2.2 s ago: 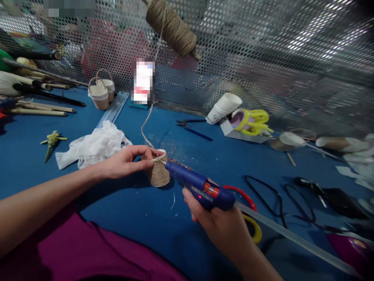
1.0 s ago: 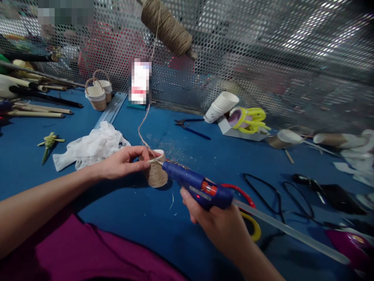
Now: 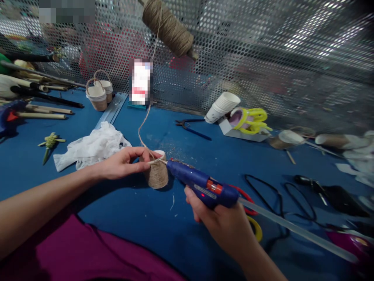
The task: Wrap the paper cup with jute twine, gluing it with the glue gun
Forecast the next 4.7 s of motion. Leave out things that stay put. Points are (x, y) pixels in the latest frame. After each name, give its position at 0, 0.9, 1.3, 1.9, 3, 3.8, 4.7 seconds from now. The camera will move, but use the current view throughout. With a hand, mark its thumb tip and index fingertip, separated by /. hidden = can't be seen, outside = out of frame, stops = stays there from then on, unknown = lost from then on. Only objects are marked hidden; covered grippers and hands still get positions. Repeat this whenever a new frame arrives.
blue hot glue gun: (206, 187) (208, 179) (209, 177) (209, 177) (208, 181) (208, 180) (207, 184)
right hand: (187, 190)/(189, 198) (192, 185)/(201, 208) (192, 182)/(204, 208) (191, 183)/(198, 201) (190, 187)/(194, 207) (190, 187)/(194, 207) (187, 190)/(190, 205)

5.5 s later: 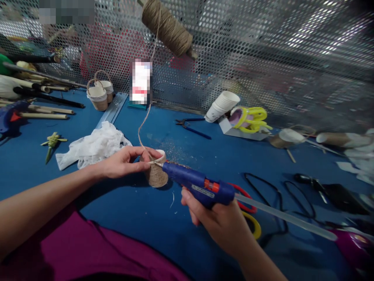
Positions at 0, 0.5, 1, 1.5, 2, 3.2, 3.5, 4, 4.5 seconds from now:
twine-wrapped paper cup: (157, 170) (157, 170) (157, 169) (157, 170) (155, 174) (157, 179) (159, 183) (162, 186) (163, 193)
blue hot glue gun: (202, 185) (205, 182) (207, 175) (203, 163) (195, 143) (189, 146) stops
jute twine strand: (139, 130) (139, 129) (140, 129) (142, 126) (142, 127) (180, 110) (180, 113) (177, 113) (177, 115)
left hand: (152, 164)/(145, 169) (151, 163)/(145, 168) (151, 164)/(145, 169) (151, 165)/(146, 170) (152, 165)/(145, 169) (156, 166)/(148, 170) (156, 168)/(149, 172) (153, 172)/(149, 175) (151, 176)/(149, 176)
right hand: (184, 191)/(185, 200) (187, 189)/(187, 202) (190, 181)/(193, 197) (190, 170)/(187, 172) (192, 144)/(197, 155) (182, 156)/(183, 161) (180, 158)/(182, 162) (178, 159)/(179, 163) (177, 162)/(181, 166)

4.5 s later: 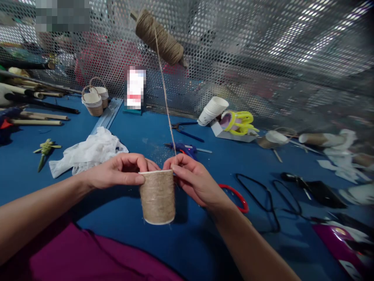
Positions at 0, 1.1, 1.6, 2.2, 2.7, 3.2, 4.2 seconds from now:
twine-wrapped paper cup: (158, 197) (156, 183) (153, 187) stops
jute twine strand: (169, 121) (165, 121) (160, 124) (161, 123) (162, 123) (168, 123) (167, 122)
left hand: (146, 180)/(144, 181) (151, 180)/(154, 168) (156, 177)/(155, 177) (156, 178)/(155, 178) (157, 179)/(155, 178) (155, 176)/(154, 174) (155, 177)/(154, 179)
right hand: (171, 165)/(175, 170) (167, 170)/(173, 173) (162, 174)/(165, 180) (164, 165)/(167, 166) (161, 168)/(161, 166) (166, 175)/(168, 175) (164, 174)/(168, 173)

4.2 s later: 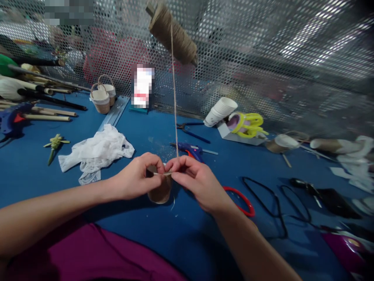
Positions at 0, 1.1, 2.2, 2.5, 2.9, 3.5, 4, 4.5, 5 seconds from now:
twine-wrapped paper cup: (159, 187) (158, 207) (161, 190) (164, 204) (164, 195) (163, 181) stops
blue hot glue gun: (191, 151) (191, 151) (191, 151) (191, 151) (191, 151) (216, 162) (216, 198) (212, 198) (213, 199)
jute twine strand: (176, 121) (168, 133) (154, 138) (146, 135) (141, 138) (151, 137) stops
left hand: (162, 176)/(160, 178) (160, 197)/(162, 198) (164, 178)/(157, 180) (168, 195)/(162, 197) (164, 182)/(159, 186) (161, 171)/(155, 175) stops
right hand: (171, 174)/(175, 173) (182, 190)/(178, 200) (179, 160)/(178, 173) (149, 139)/(147, 146) (193, 152)/(197, 153) (202, 172)/(204, 175) (197, 203)/(198, 196) (199, 199)/(193, 194) (200, 200)/(196, 201)

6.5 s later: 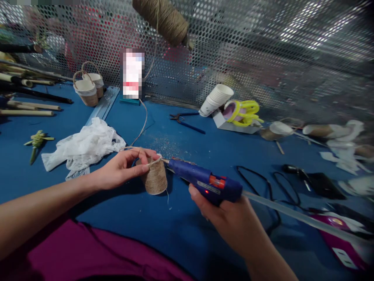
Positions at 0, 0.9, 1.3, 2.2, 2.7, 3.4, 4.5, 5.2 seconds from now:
twine-wrapped paper cup: (154, 176) (154, 176) (155, 176) (154, 176) (154, 175) (154, 176) (154, 186) (155, 193)
blue hot glue gun: (209, 183) (209, 175) (211, 183) (210, 182) (205, 176) (194, 136) (187, 143) (187, 143)
jute twine strand: (143, 129) (144, 127) (144, 128) (143, 129) (144, 128) (143, 125) (149, 132) (154, 130)
right hand: (192, 190)/(198, 207) (193, 183)/(203, 201) (192, 189)/(201, 208) (191, 189)/(197, 205) (190, 182)/(204, 201) (193, 138)/(193, 149) (172, 159)/(178, 167) (174, 167)/(178, 170)

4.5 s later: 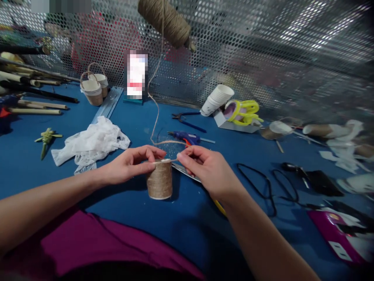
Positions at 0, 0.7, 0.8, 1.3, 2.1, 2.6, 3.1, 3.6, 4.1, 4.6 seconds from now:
twine-wrapped paper cup: (159, 180) (161, 186) (161, 187) (160, 186) (161, 180) (156, 184) (157, 183) (156, 183) (160, 178) (160, 174)
left hand: (157, 163)/(151, 168) (155, 165)/(152, 170) (155, 165)/(153, 170) (154, 163)/(154, 166) (156, 175)/(160, 161) (166, 178)/(161, 176) (162, 175)/(156, 173) (164, 174)/(162, 176) (163, 170)/(158, 172) (160, 166)/(155, 167)
right hand: (176, 154)/(182, 162) (178, 162)/(181, 166) (177, 163)/(180, 167) (177, 165)/(181, 170) (176, 167)/(181, 170) (169, 170)/(172, 172) (169, 169)/(175, 174) (168, 171)/(172, 175) (192, 146)/(191, 142) (196, 147)/(198, 141)

